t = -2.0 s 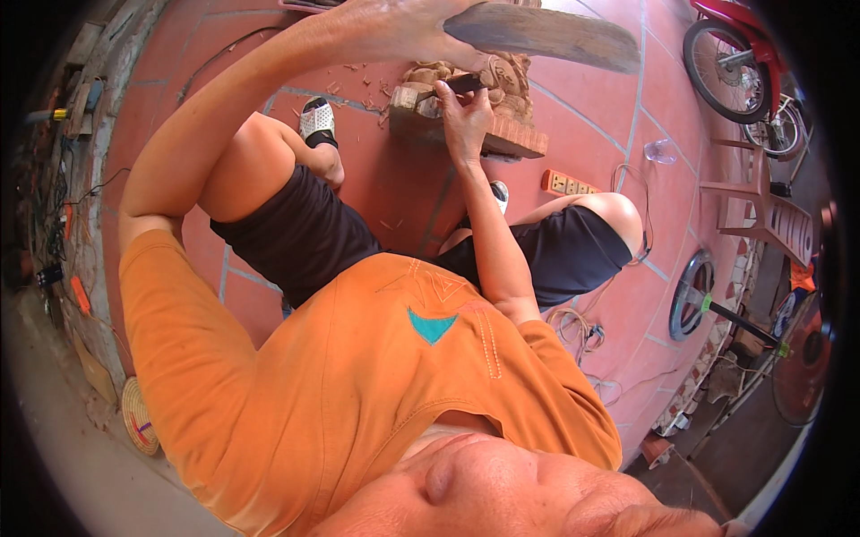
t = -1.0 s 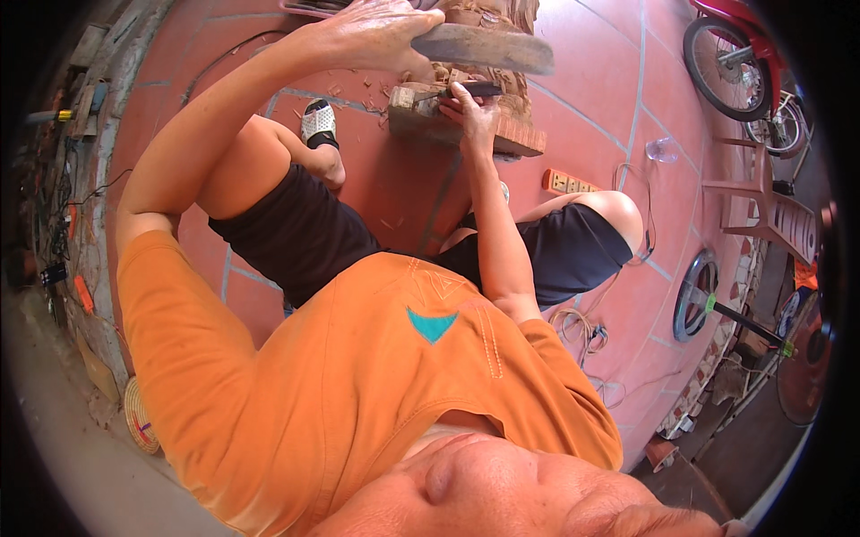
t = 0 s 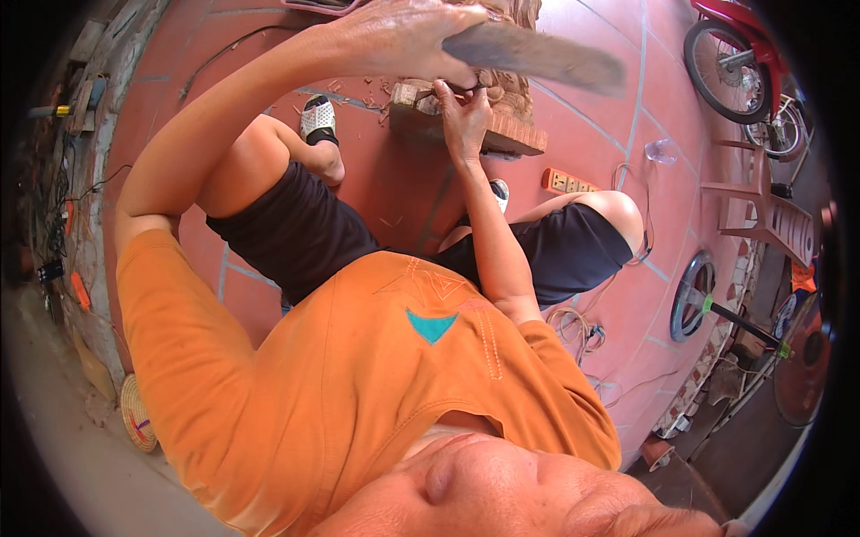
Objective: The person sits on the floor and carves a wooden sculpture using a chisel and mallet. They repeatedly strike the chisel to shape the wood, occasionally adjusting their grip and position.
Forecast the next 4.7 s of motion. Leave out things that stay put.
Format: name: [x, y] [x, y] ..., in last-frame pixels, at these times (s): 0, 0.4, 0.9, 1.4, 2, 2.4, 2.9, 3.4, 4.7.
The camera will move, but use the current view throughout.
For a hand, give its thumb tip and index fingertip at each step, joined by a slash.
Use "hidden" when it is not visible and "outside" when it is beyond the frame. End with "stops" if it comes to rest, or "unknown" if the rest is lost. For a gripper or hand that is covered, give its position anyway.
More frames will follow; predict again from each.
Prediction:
long flat wooden mallet: [513, 50] [468, 62] [473, 27] [455, 2] [454, 10] [449, 11] [466, 12] [471, 24] [485, 35]
black-handled chisel: [454, 87] [465, 89] [465, 91] [459, 84] [392, 121] [397, 122] [472, 95] [468, 99] [464, 97]
left hand: [462, 79]/[450, 32] [422, 80]/[411, 42] [421, 54]/[406, 14] [401, 28]/outside [407, 37]/outside [396, 40]/[385, 1] [418, 39]/outside [425, 50]/[422, 10] [440, 63]/[426, 24]
right hand: [437, 84]/[453, 83] [452, 83]/[462, 81] [452, 84]/[463, 82] [438, 87]/[447, 87] [408, 132]/[411, 117] [404, 132]/[411, 120] [474, 79]/[467, 83] [465, 89]/[470, 86] [452, 89]/[458, 86]

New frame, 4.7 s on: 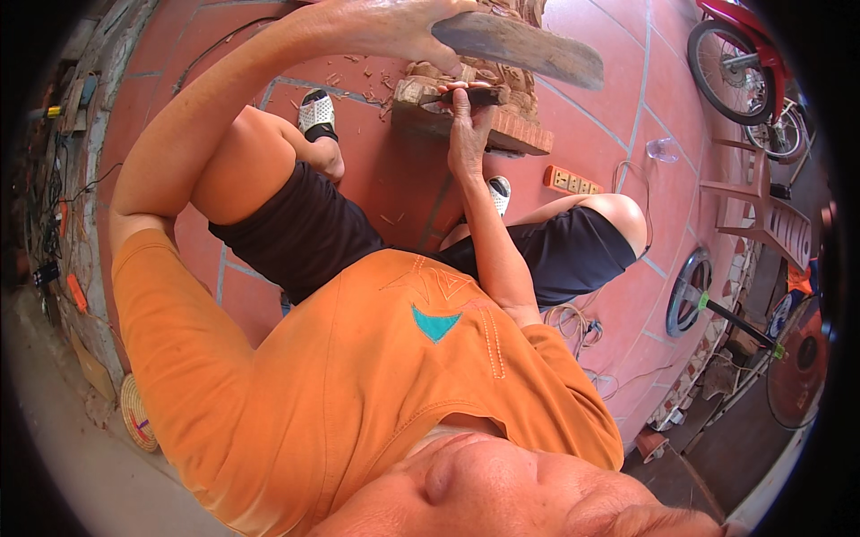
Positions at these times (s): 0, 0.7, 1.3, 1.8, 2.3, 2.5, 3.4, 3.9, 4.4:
long flat wooden mallet: [500, 38] [514, 57] [518, 74] [486, 67] [502, 57] [500, 54] [471, 79] [478, 85] [483, 50]
left hand: [453, 66]/[438, 22] [468, 82]/[457, 32] [468, 94]/[461, 45] [441, 86]/[431, 44] [458, 84]/[447, 33] [458, 78]/[448, 25] [433, 92]/[433, 52] [432, 98]/[437, 57] [431, 71]/[418, 33]
right hand: [459, 88]/[465, 84] [449, 88]/[456, 82] [439, 88]/[453, 76] [455, 84]/[462, 79] [451, 88]/[460, 85] [453, 88]/[460, 84] [433, 90]/[449, 76] [436, 89]/[448, 75] [467, 84]/[477, 80]

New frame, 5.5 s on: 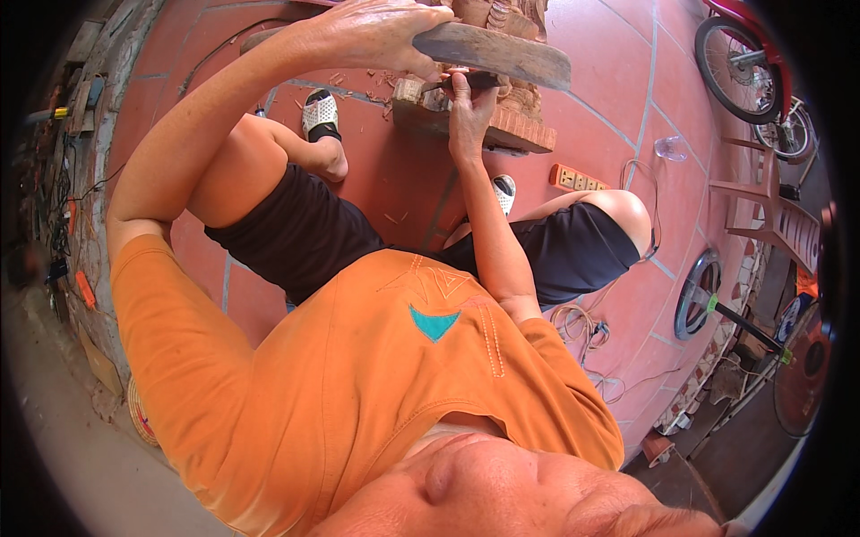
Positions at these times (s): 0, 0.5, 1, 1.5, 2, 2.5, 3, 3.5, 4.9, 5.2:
long flat wooden mallet: [478, 50] [475, 60] [476, 59] [474, 61] [476, 58] [489, 46] [478, 66] [479, 67] [506, 37] [513, 35]
left hand: [430, 69]/[416, 32] [429, 77]/[422, 37] [434, 78]/[423, 38] [433, 80]/[422, 39] [433, 76]/[416, 37] [451, 71]/[428, 30] [431, 82]/[424, 39] [443, 88]/[434, 46] [462, 68]/[444, 22] [468, 67]/[448, 19]

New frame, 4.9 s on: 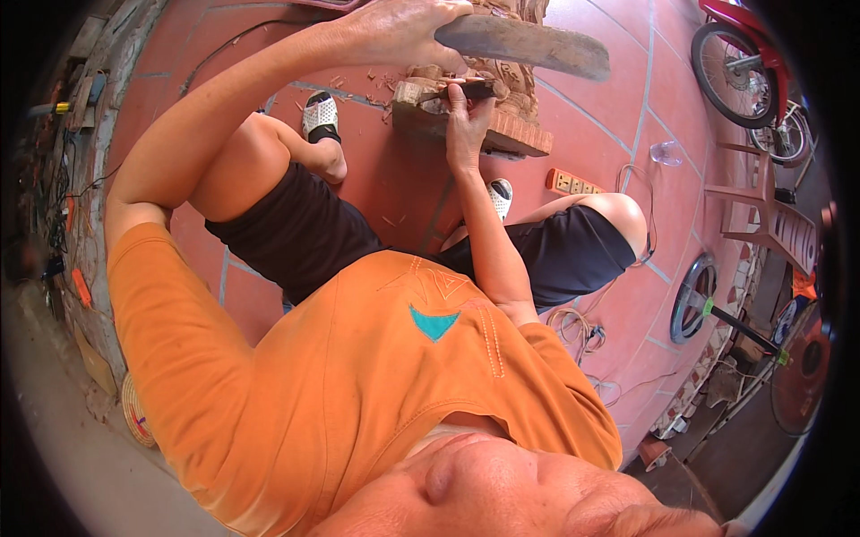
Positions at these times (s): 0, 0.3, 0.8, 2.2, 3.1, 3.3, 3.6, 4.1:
long flat wooden mallet: [504, 38] [511, 36] [512, 38] [484, 71] [473, 72] [535, 63] [474, 74] [475, 71]
left hand: [461, 67]/[444, 23] [468, 66]/[448, 20] [465, 65]/[451, 22] [439, 89]/[443, 47] [429, 83]/[434, 46] [474, 89]/[467, 40] [422, 86]/[435, 49] [427, 85]/[428, 46]

